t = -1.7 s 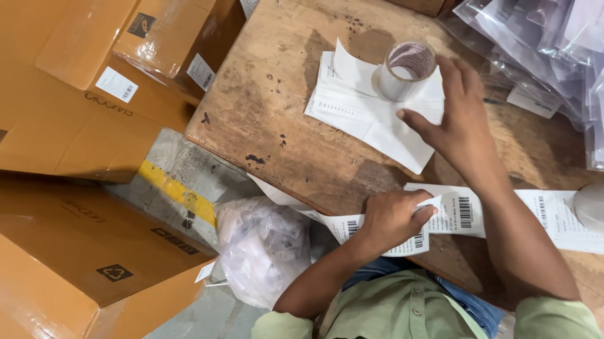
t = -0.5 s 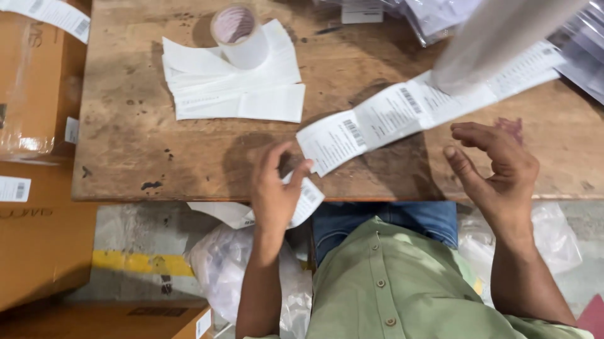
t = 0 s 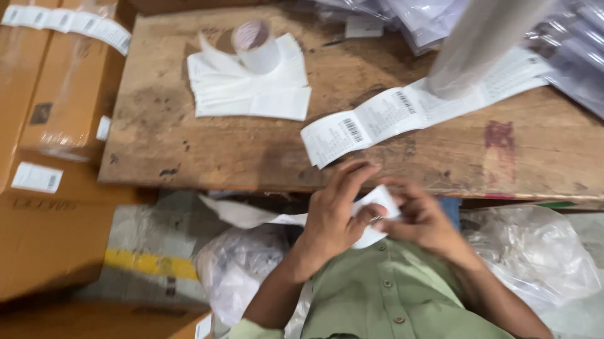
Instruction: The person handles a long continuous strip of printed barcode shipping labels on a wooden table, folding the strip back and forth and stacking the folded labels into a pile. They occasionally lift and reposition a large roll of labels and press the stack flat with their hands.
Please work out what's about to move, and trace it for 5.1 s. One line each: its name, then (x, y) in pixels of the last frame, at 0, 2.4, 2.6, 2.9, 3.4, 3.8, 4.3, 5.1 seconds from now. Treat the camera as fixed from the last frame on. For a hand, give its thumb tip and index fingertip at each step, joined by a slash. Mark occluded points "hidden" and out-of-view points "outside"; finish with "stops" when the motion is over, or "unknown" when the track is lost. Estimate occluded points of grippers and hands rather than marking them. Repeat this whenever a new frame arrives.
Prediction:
long continuous barcode label strip: (370, 215) (430, 195) (433, 191) (446, 180) (445, 171) (453, 175) (465, 179) (348, 179)
left hand: (379, 199)/(367, 164) (347, 217)/(345, 217) (356, 213)/(354, 213) (373, 203)/(373, 197) (380, 197)/(377, 192) (382, 202)/(378, 200) (393, 202)/(387, 198) (368, 146)/(357, 124)

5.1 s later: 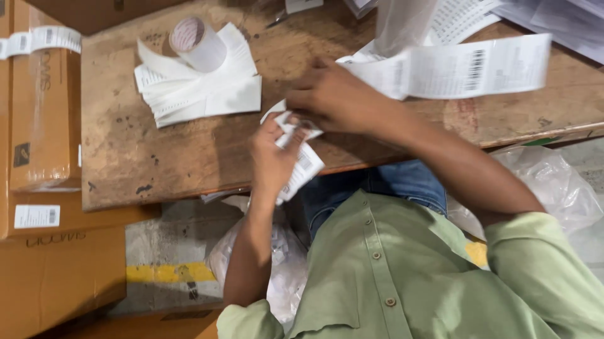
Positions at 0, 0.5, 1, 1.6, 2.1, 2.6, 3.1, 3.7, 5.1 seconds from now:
large roll of clear stretch film: (406, 24) (406, 24) (392, 12) (438, 20) (422, 18) outside (422, 1) (423, 14) (423, 14)
long continuous barcode label strip: (300, 169) (274, 156) (281, 159) (283, 161) (284, 161) (283, 163) (279, 167) (297, 196) (366, 202)
short barcode label strip: (434, 73) (374, 78) (372, 72) (350, 66) (361, 68) (375, 60) stops
left hand: (309, 132)/(297, 114) (275, 118)/(275, 109) (283, 121)/(285, 113) (283, 123)/(284, 114) (284, 124)/(285, 116) (282, 126)/(283, 117) (279, 131)/(275, 124) (294, 157)/(291, 150) (324, 212)/(329, 196)
right hand: (297, 124)/(297, 107) (387, 26)/outside (410, 4)/outside (413, 51)/outside outside (387, 16)/outside (394, 27)/outside (380, 109)/(434, 58) (410, 156)/(432, 123)

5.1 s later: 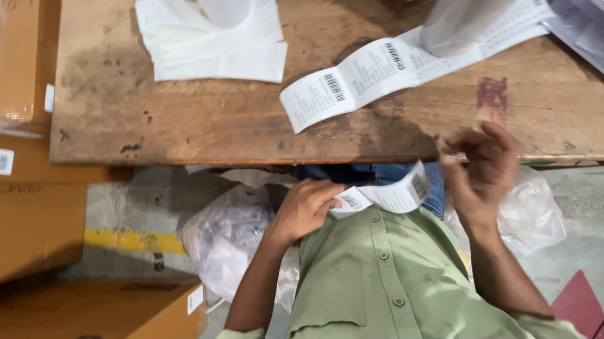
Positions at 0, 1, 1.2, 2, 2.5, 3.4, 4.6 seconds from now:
large roll of clear stretch film: (462, 24) (462, 24) (462, 24) (462, 24) outside (593, 97) outside
long continuous barcode label strip: (382, 196) (364, 163) (362, 139) (348, 92) (350, 88) (341, 112) (362, 127)
stack of barcode label strips: (415, 58) (432, 40) (431, 46) (403, 62) (435, 36) (416, 48) (427, 46)
left hand: (334, 201)/(343, 184) (370, 108)/(365, 79) (371, 75)/(365, 37) (388, 40)/(393, 34) (390, 38)/(387, 39) (371, 55)/(370, 33) (387, 74)/(384, 29)
right hand: (443, 156)/(476, 125) (435, 47)/(431, 29) (444, 49)/(439, 32) (456, 15)/outside (513, 2)/outside (534, 103)/(593, 84) (448, 35)/(495, 3)

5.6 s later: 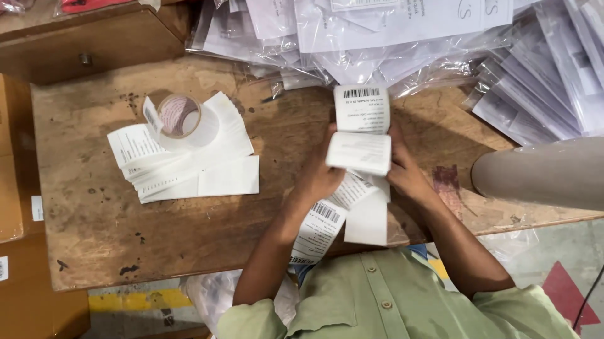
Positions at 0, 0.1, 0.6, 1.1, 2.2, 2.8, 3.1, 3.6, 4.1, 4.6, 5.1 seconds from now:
long continuous barcode label strip: (335, 207) (337, 209) (333, 213) (334, 210) (315, 196) (338, 223) (332, 224) (332, 228) (319, 234) (325, 237) (340, 226)
stack of barcode label strips: (361, 137) (366, 129) (357, 140) (361, 142) (361, 160) (353, 143) (356, 148) (359, 145) (357, 185) (344, 176) (342, 150)
left hand: (353, 153)/(347, 128) (356, 149)/(345, 123) (340, 149)/(342, 131) (343, 156)/(348, 145) (295, 133)/(288, 121) (343, 165)/(339, 145) (336, 162)/(336, 154) (340, 167)/(342, 167) (332, 173)/(346, 164) (314, 166)/(322, 150) (324, 172)/(328, 160)
right hand: (376, 153)/(374, 130) (370, 152)/(369, 129) (366, 158)/(370, 121) (367, 169)/(383, 139) (437, 172)/(420, 170) (375, 148)/(371, 131) (379, 136)/(373, 131) (367, 142)/(370, 129) (378, 164)/(371, 143) (357, 179)/(349, 169) (353, 159)/(352, 146)

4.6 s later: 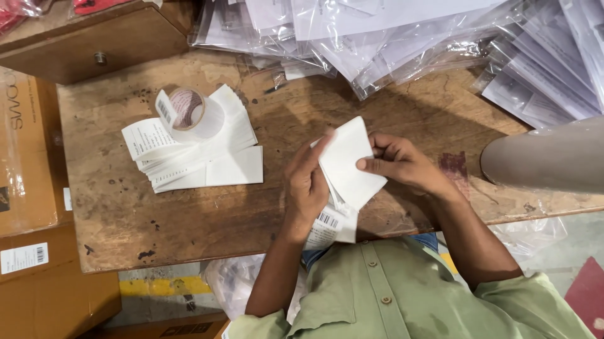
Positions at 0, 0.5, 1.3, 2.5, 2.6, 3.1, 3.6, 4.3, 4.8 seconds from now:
long continuous barcode label strip: (331, 224) (348, 213) (329, 210) (355, 207) (355, 193) (364, 154) (364, 141) (359, 177) (342, 211)
stack of barcode label strips: (351, 162) (350, 135) (311, 138) (465, 59) (461, 65) (434, 78) (438, 40) (455, 24) (445, 53)
left hand: (320, 153)/(327, 136) (331, 159)/(335, 147) (311, 164)/(314, 158) (370, 145)/(363, 126) (378, 122)/(355, 99) (391, 24)/(400, 32) (381, 16)/(378, 26) (379, 106)/(384, 94) (348, 167)/(346, 147)
right hand: (365, 166)/(357, 156) (359, 145)/(359, 132) (325, 150)/(317, 137) (481, 77)/(500, 45) (480, 82)/(499, 50) (457, 98)/(463, 67) (465, 58)/(474, 31) (459, 36)/(509, 6) (388, 185)/(375, 130)

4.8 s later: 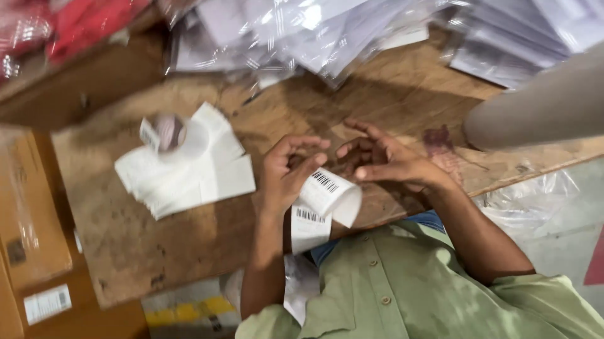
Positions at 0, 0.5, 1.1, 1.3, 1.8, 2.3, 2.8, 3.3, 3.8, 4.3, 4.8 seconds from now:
long continuous barcode label strip: (323, 202) (318, 211) (363, 186) (356, 188) (329, 170) (319, 163) (322, 152) (299, 187) (310, 150) (308, 153) (313, 149)
left hand: (322, 159)/(318, 141) (313, 185)/(305, 155) (314, 254)/(309, 240) (298, 250)/(294, 239) (269, 231)/(271, 227) (273, 206)/(269, 196) (276, 204)/(273, 194) (271, 221)/(272, 214) (277, 213)/(278, 205) (275, 212)/(277, 206) (278, 214)/(282, 209)
right hand: (361, 170)/(346, 123) (337, 194)/(315, 174) (386, 155)/(364, 137) (393, 145)/(373, 122) (411, 101)/(409, 92) (404, 110)/(397, 97) (279, 213)/(255, 185) (288, 187)/(275, 176) (284, 208)/(280, 201) (281, 206)/(279, 203) (283, 199)/(279, 199)

